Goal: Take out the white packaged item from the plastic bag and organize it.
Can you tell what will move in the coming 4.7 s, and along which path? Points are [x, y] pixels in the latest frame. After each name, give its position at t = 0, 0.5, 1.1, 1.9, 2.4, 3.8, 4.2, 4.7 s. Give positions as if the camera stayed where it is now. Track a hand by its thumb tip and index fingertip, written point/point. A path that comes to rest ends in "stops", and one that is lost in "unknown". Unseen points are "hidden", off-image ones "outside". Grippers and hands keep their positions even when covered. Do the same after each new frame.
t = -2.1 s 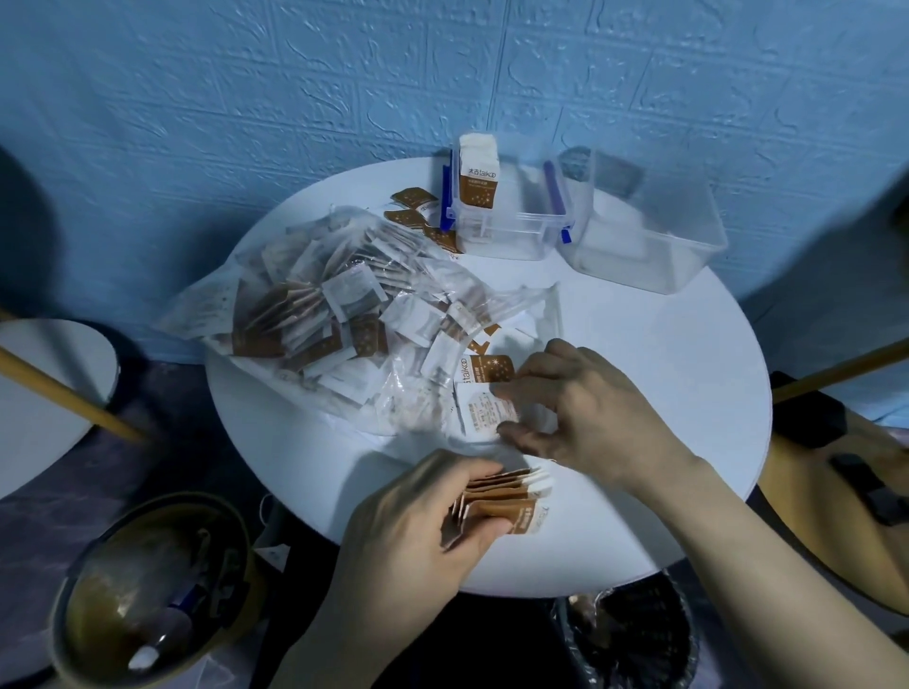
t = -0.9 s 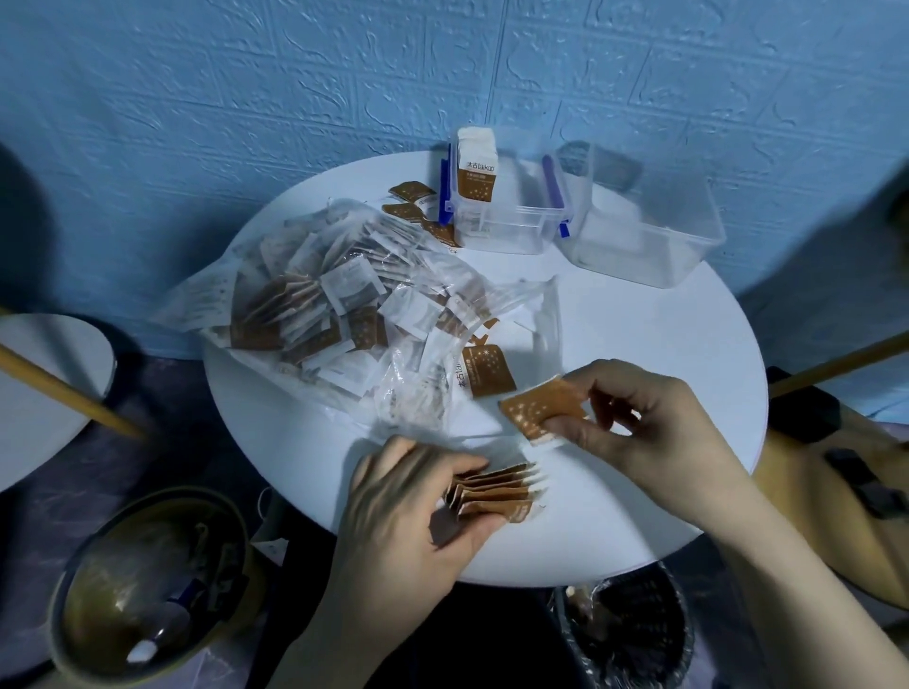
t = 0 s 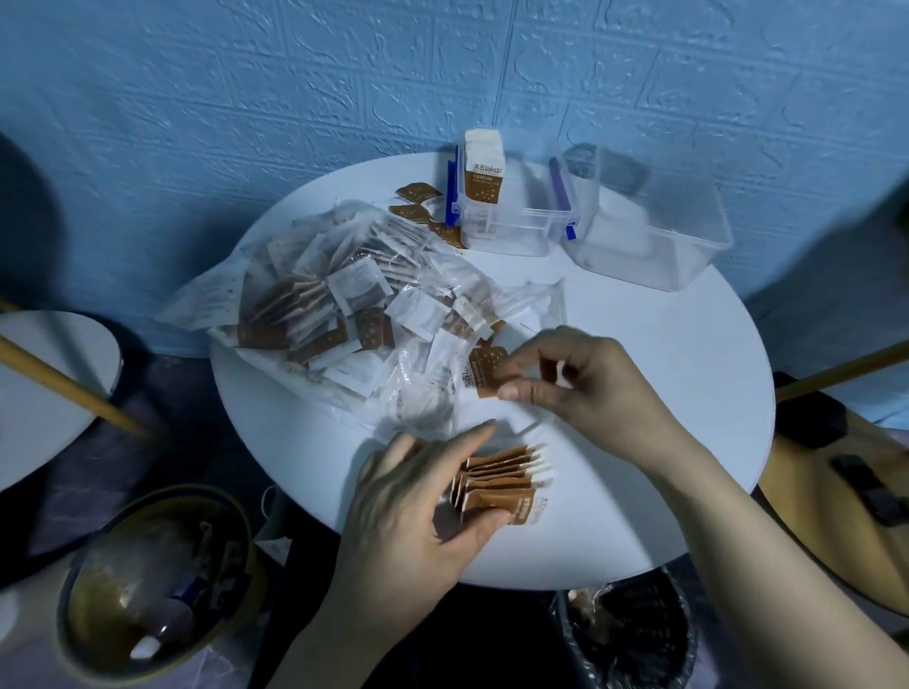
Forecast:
stack of brown and white sachets: [500, 486] [502, 486] [504, 485] [524, 474] [505, 415] [511, 416] stops
brown and white sachet: [484, 371] [497, 383] [525, 436] hidden hidden hidden hidden hidden
left hand: [511, 510]/[493, 419] [512, 508]/[495, 441] [509, 513]/[477, 411] [526, 498]/[499, 438] [503, 439]/[486, 402] [519, 437]/[485, 372] [521, 446]/[495, 396] [518, 447]/[493, 405]
right hand: [496, 394]/[495, 380] [489, 382]/[476, 351] [556, 448]/[575, 453] [529, 512]/[521, 439] [509, 448]/[507, 406] [454, 346]/[468, 310] [461, 313]/[476, 330] [444, 339]/[458, 338]

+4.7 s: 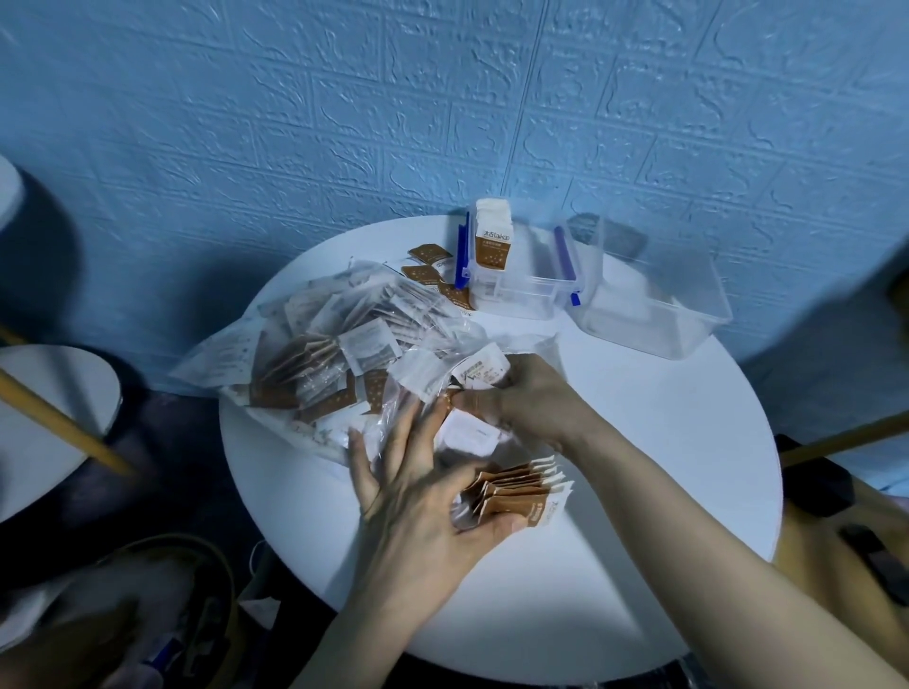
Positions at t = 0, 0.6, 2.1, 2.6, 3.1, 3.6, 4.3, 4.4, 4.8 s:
stack of brown and white sachets: [520, 493] [517, 503] [515, 525] [523, 524] [528, 517] [533, 522] [535, 520] [533, 519] [528, 532]
brown and white sachet: hidden [573, 397] [547, 418] [540, 481] hidden hidden hidden hidden hidden
left hand: [525, 522]/[500, 473] [531, 531]/[512, 452] [527, 556]/[494, 501] [527, 556]/[488, 475] [541, 550]/[518, 434] [533, 572]/[520, 433] [548, 571]/[508, 512] [541, 569]/[521, 496] [519, 567]/[522, 502]
right hand: [452, 403]/[466, 402] [534, 402]/[538, 393] [542, 424]/[559, 406] [570, 492]/[541, 485] [534, 560]/[529, 469] [530, 564]/[528, 488] [539, 563]/[536, 477] [535, 566]/[531, 474] [518, 577]/[522, 494]

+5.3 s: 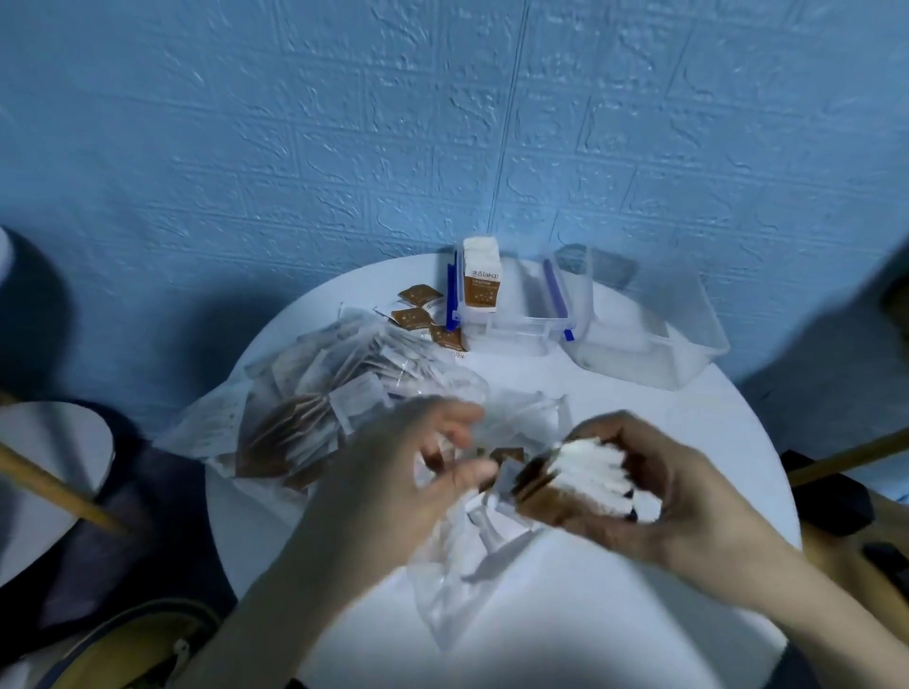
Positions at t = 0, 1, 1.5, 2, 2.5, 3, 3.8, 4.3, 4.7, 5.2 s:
stack of brown and white sachets: [578, 483] [537, 268] [527, 279] [482, 294] [484, 300] [478, 295] [481, 299] [482, 297] [479, 295] [479, 287]
left hand: [504, 474]/[498, 417] [484, 316]/[479, 306] [495, 272]/[493, 260] [456, 247]/[483, 251] [481, 286]/[489, 261] [482, 293]/[477, 254] [449, 297]/[480, 255] [457, 295]/[474, 263] [471, 293]/[478, 252] [453, 281]/[462, 242]
right hand: [563, 527]/[574, 451] [532, 294]/[540, 257] [524, 304]/[530, 269] [481, 315]/[485, 275] [488, 324]/[502, 295] [481, 327]/[486, 311] [482, 324]/[485, 320] [484, 319]/[488, 312] [486, 319]/[489, 311] [514, 287]/[518, 259]

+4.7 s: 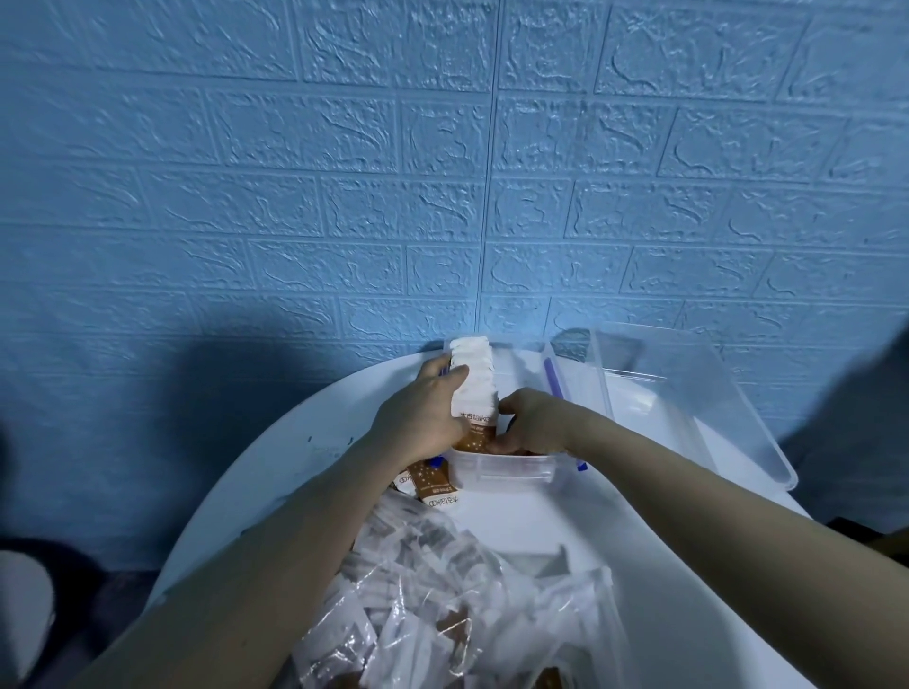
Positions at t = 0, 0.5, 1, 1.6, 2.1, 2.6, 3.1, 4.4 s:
clear plastic bag of sachets: [433, 607] [433, 607] [376, 665] outside outside outside outside outside
left hand: [465, 416]/[468, 363] [442, 428]/[448, 371] [291, 548]/[277, 513] [247, 487]/[288, 496] [262, 635]/[257, 557] outside outside outside
right hand: [487, 446]/[488, 429] [519, 429]/[519, 386] outside outside/[609, 683] outside outside outside outside

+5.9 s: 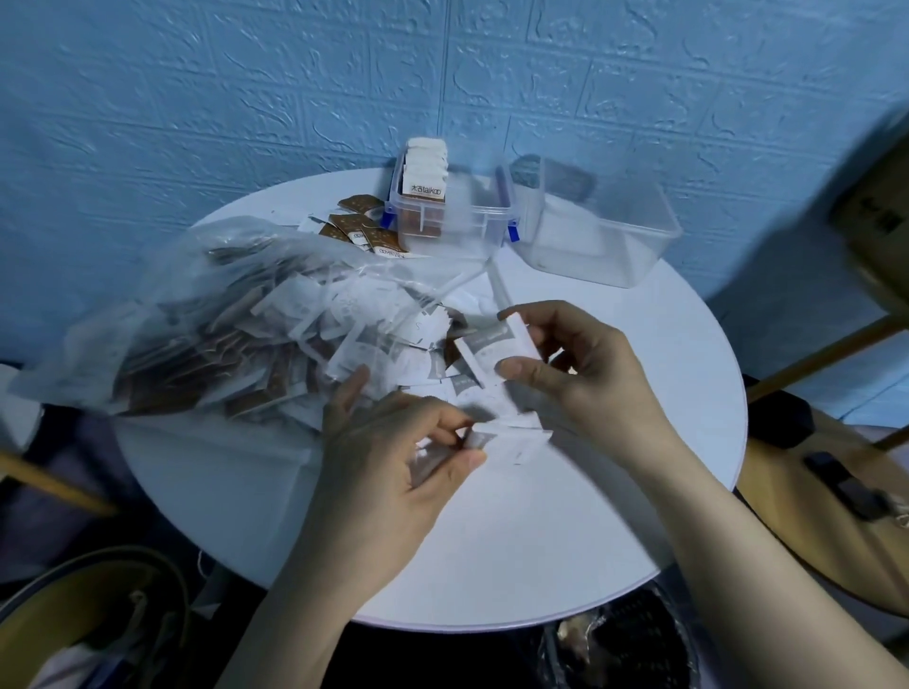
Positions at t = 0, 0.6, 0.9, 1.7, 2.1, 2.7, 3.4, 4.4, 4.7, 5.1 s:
stack of white sachets: [507, 440] [516, 452] [535, 484] [519, 472] [519, 474] [519, 476] [513, 480] [510, 466] [508, 461] [512, 468]
white sachet: [498, 351] [543, 433] [543, 470] hidden hidden hidden hidden hidden hidden hidden
white sachet: hidden [561, 396] [561, 396] [579, 401] [563, 403] [524, 442] hidden hidden hidden hidden
white sachet: hidden [482, 397] [482, 397] [482, 397] [482, 397] [482, 397] [482, 397] [553, 391] [541, 405] [510, 440]
left hand: [492, 451]/[468, 423] [521, 460]/[516, 448] [531, 486]/[506, 471] [518, 500]/[497, 468] [518, 497]/[503, 469] [518, 495]/[512, 433] [515, 512]/[512, 480] [508, 493]/[497, 419] [504, 496]/[493, 438] [518, 495]/[499, 437]
right hand: [500, 366]/[502, 334] [562, 428]/[554, 440] [568, 468]/[549, 463] [567, 405]/[599, 404] [569, 408]/[588, 424] [545, 417]/[525, 429] [500, 411]/[500, 377] [560, 380]/[567, 388] [554, 416]/[557, 425] [539, 437]/[518, 457]

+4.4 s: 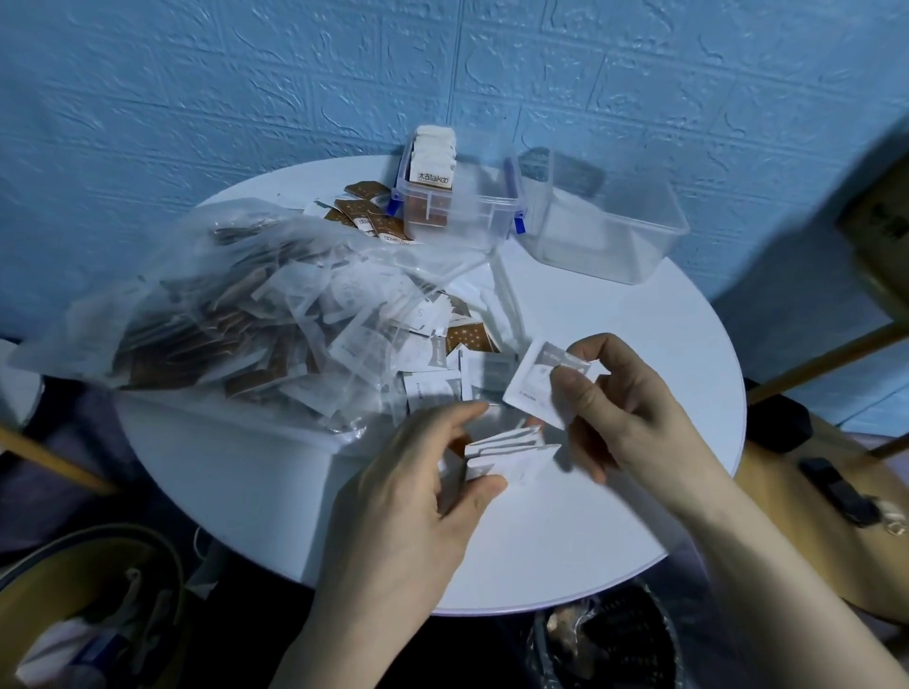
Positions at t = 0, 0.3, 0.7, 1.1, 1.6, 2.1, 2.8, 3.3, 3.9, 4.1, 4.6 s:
stack of white sachets: [508, 455] [506, 450] [511, 457] [509, 457] [511, 459] [498, 471] [484, 466] [499, 470] [505, 471] stops
white sachet: [554, 382] [542, 395] [509, 429] hidden hidden hidden hidden hidden hidden hidden hidden
white sachet: [489, 375] [489, 375] [489, 375] [489, 377] [534, 407] [496, 433] hidden hidden hidden hidden hidden
white sachet: [432, 391] [432, 391] [432, 391] [432, 391] [432, 391] [432, 391] [443, 398] [499, 415] [520, 414] [505, 422] hidden
left hand: [505, 481]/[497, 407] [501, 484]/[492, 426] [515, 484]/[499, 426] [517, 498]/[498, 450] [523, 485]/[503, 423] [506, 507]/[475, 413] [490, 508]/[483, 440] [494, 511]/[476, 403] [502, 513]/[471, 400] [500, 510]/[483, 427] [499, 513]/[486, 446]
right hand: [561, 371]/[568, 380] [554, 406]/[557, 416] [538, 427]/[517, 447] [478, 395]/[479, 340] [550, 398]/[573, 419] [520, 434]/[521, 445] [438, 407]/[451, 374] [524, 440]/[509, 387] [552, 406]/[558, 411] [522, 434]/[538, 439] [531, 440]/[516, 441]

